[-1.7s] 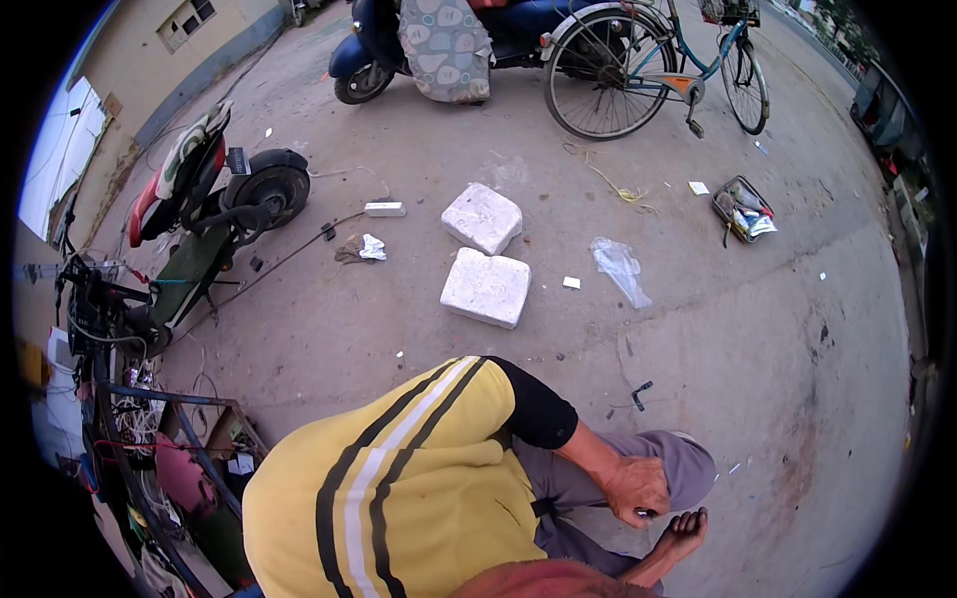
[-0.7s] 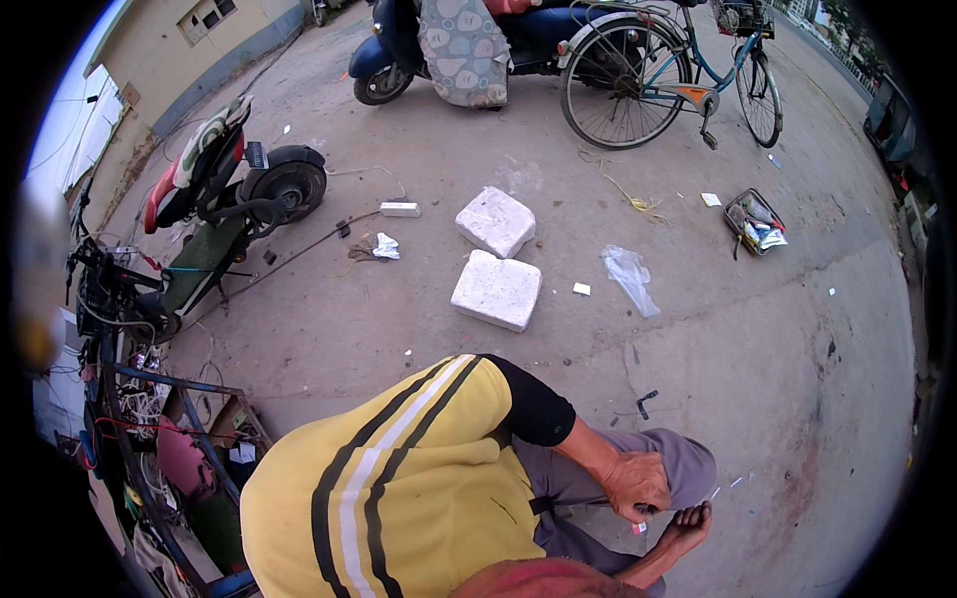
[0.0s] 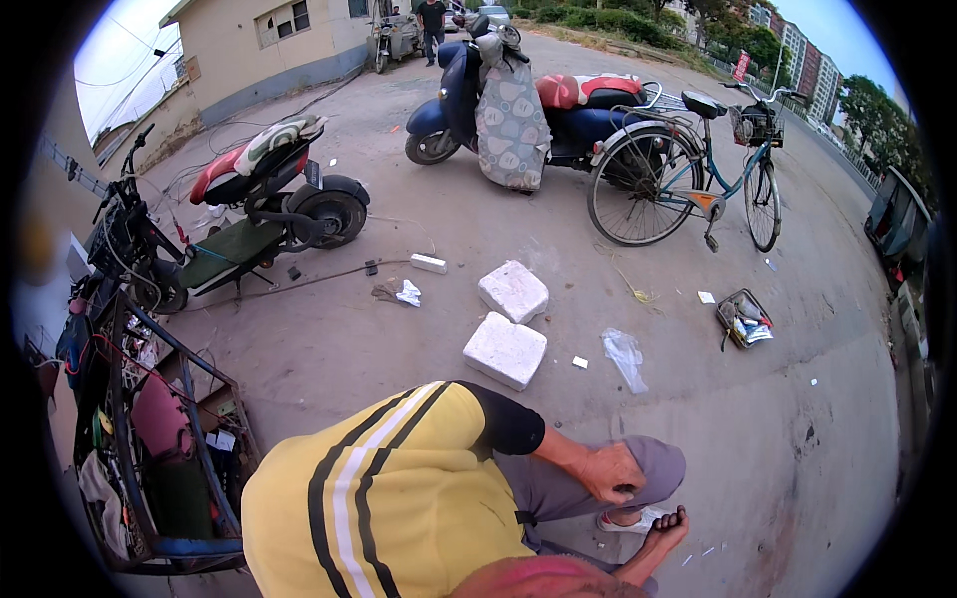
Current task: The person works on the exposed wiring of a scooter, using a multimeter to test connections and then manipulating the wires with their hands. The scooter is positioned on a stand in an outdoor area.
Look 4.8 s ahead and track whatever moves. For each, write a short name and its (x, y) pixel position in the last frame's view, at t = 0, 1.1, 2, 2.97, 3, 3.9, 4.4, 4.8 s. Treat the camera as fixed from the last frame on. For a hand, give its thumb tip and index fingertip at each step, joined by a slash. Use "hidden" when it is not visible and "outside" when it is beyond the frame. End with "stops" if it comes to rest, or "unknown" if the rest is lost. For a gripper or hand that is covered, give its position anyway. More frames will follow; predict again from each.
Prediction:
left hand: (623, 500)/(626, 491) (563, 439)/(571, 435) (589, 469)/(596, 462) (591, 470)/(597, 462) (591, 470)/(597, 462) (596, 471)/(602, 462) (600, 473)/(602, 465) (600, 479)/(603, 471)
right hand: (684, 512)/(681, 506) (682, 490)/(679, 483) (678, 506)/(673, 500) (673, 509)/(667, 505) (674, 510)/(667, 506) (672, 508)/(666, 509) (664, 518)/(663, 522) (663, 526)/(662, 535)

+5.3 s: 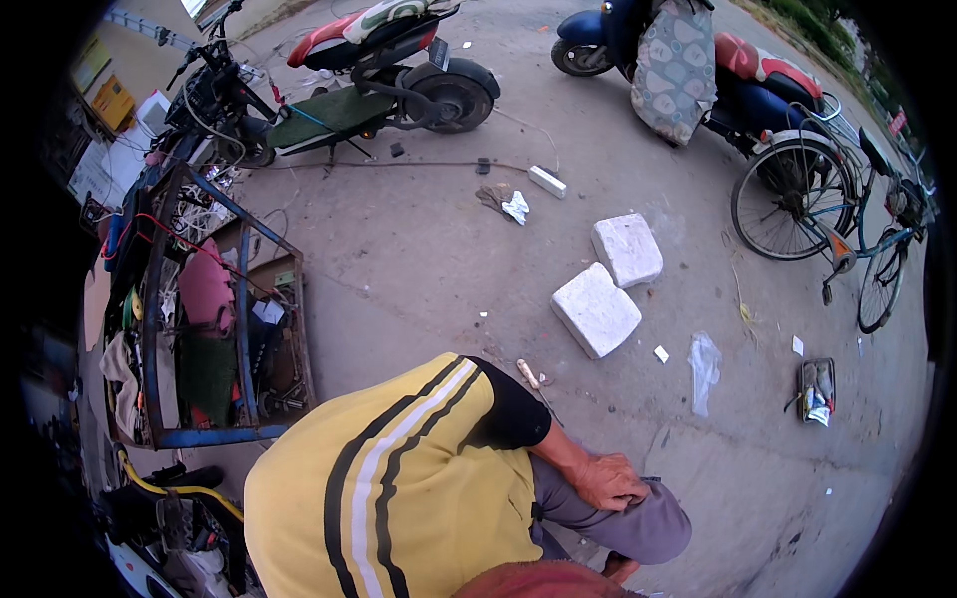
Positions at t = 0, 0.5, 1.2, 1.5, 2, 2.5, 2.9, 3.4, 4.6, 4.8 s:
left hand: (620, 506)/(628, 498) (612, 492)/(611, 495) (635, 558)/(634, 558) (630, 552)/(631, 551) outside unknown
right hand: (647, 537)/(641, 539) (648, 571)/(646, 566) outside outside outside unknown

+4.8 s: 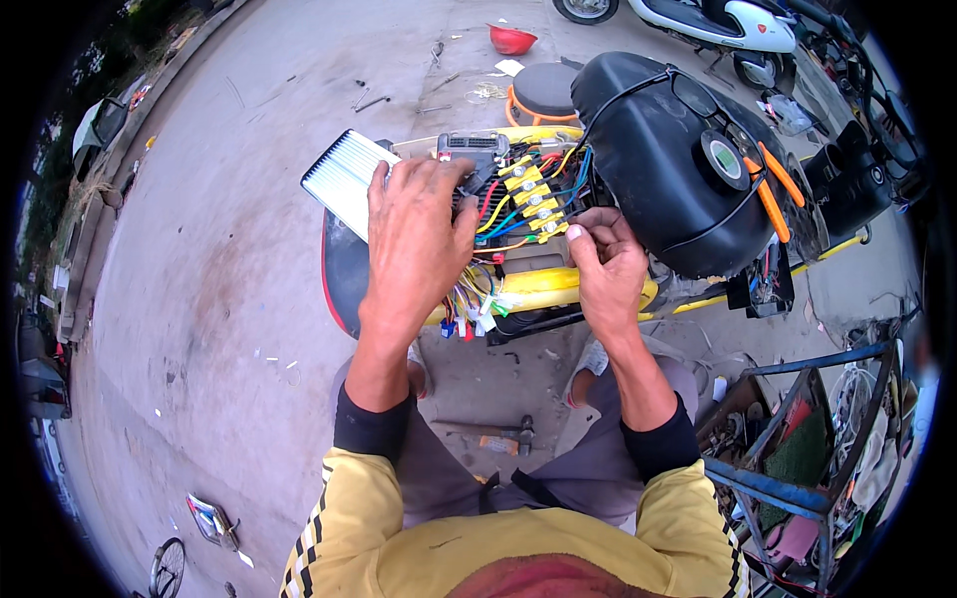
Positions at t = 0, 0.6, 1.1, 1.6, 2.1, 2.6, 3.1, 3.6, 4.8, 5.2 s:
left hand: (466, 200)/(464, 167) (116, 472)/(71, 431) unknown
right hand: (571, 231)/(575, 223) (572, 225)/(574, 216) (576, 232)/(576, 227) (488, 307)/(499, 274) (504, 285)/(506, 270) (512, 275)/(511, 266) (509, 278)/(507, 257) (498, 272)/(503, 263) (504, 300)/(496, 279) (498, 310)/(509, 296)

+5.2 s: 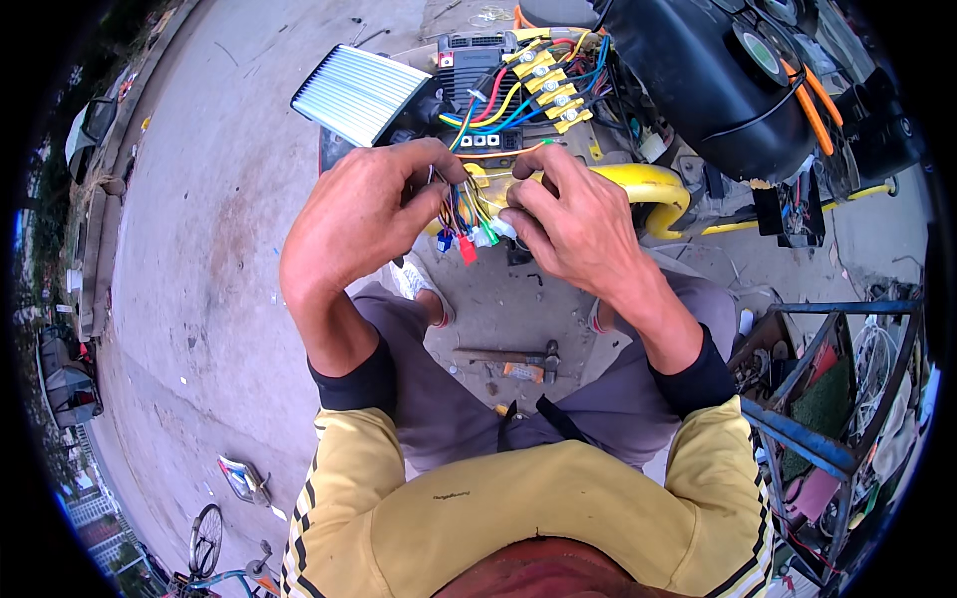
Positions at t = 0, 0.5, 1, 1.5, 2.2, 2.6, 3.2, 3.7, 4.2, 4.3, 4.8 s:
blue digital multimeter with red and black test leads: hidden hidden hidden hidden hidden hidden hidden hidden (737, 378) (702, 359) (663, 336)
bundle of multicolored wires with plastic connectors: (467, 209) (476, 214) (472, 217) (456, 217) (450, 193) (439, 178) (437, 179) (458, 225) (476, 215) stops
left hand: (426, 192)/(442, 173) (478, 178)/(487, 147) (477, 185)/(481, 167) (471, 240)/(484, 209) (476, 189)/(482, 152) (474, 167)/(490, 127) (465, 201)/(459, 145) (546, 293)/(594, 267) (694, 457)/(717, 432) (673, 433)/(690, 410) (653, 395)/(652, 365)
right hand: (516, 217)/(527, 200) (514, 233)/(523, 215) (509, 239)/(521, 218) (508, 224)/(515, 199) (733, 351)/(756, 349) (861, 507)/(868, 515) unknown

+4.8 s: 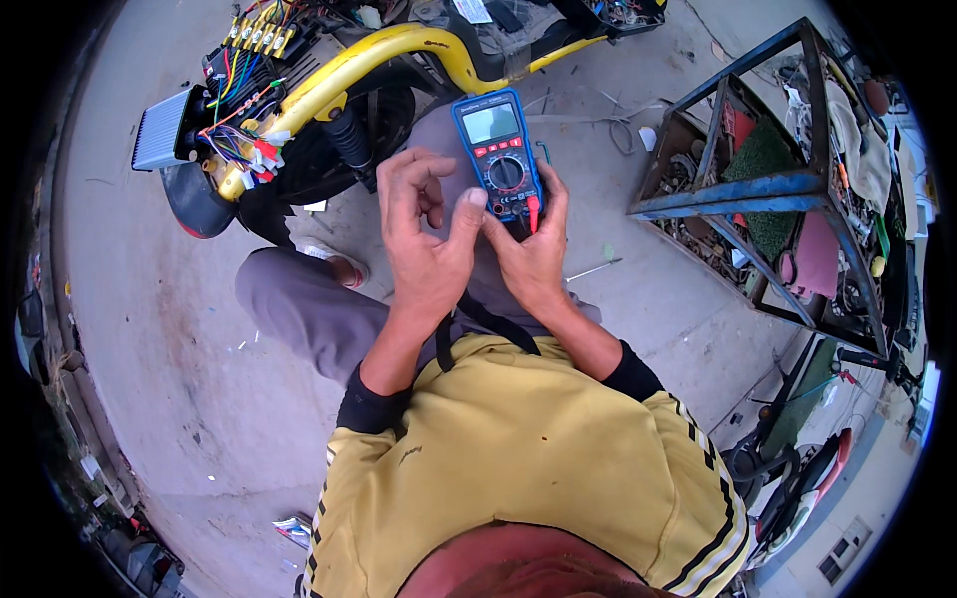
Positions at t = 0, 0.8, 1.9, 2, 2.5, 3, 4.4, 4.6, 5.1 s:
blue digital multimeter with red and black test leads: (499, 155) (499, 162) (539, 109) (542, 102) (555, 82) (560, 71) (569, 59) stops
left hand: (477, 196)/(447, 165) (182, 337)/(118, 266) (525, 153)/(514, 118) (527, 146)/(519, 112) (542, 126)/(532, 90) (552, 116)/(540, 79) (567, 94)/(568, 76) stops
right hand: (480, 215)/(540, 168) (471, 227)/(538, 159) (505, 168)/(576, 120) (508, 162)/(580, 115) (514, 145)/(596, 99) (518, 132)/(603, 87) (521, 128)/(610, 76) stops

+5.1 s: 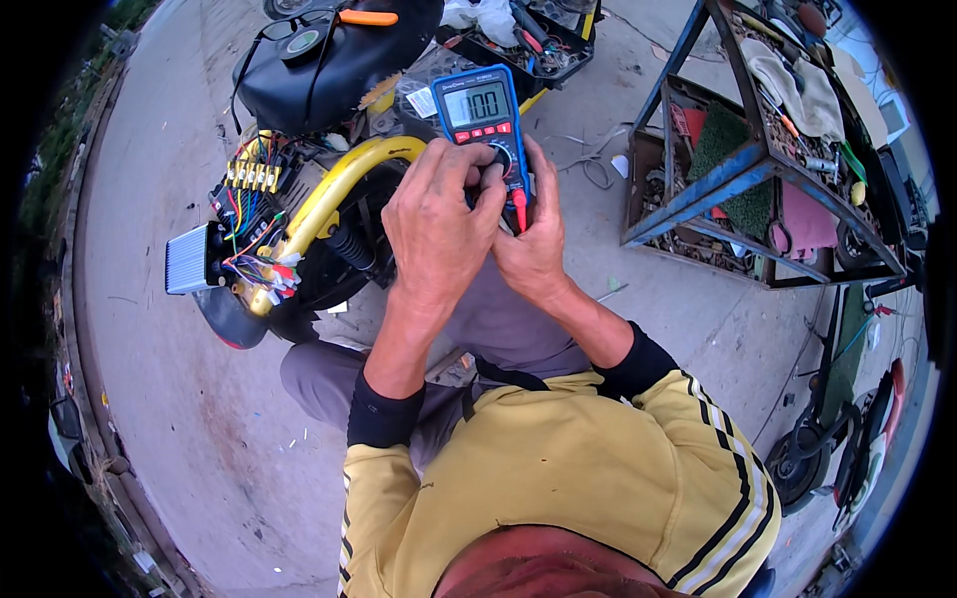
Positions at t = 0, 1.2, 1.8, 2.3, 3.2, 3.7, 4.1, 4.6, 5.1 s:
blue digital multimeter with red and black test leads: (483, 136) (494, 129) (494, 124) (495, 127) (492, 131) (448, 175) (122, 373) (146, 539) (262, 426)
left hand: (489, 172)/(481, 159) (501, 167)/(484, 164) (502, 165)/(489, 157) (502, 170)/(489, 158) (498, 172)/(456, 162) (497, 241)/(444, 171) (165, 427)/(151, 316) (184, 575)/(143, 504) (301, 428)/(280, 414)

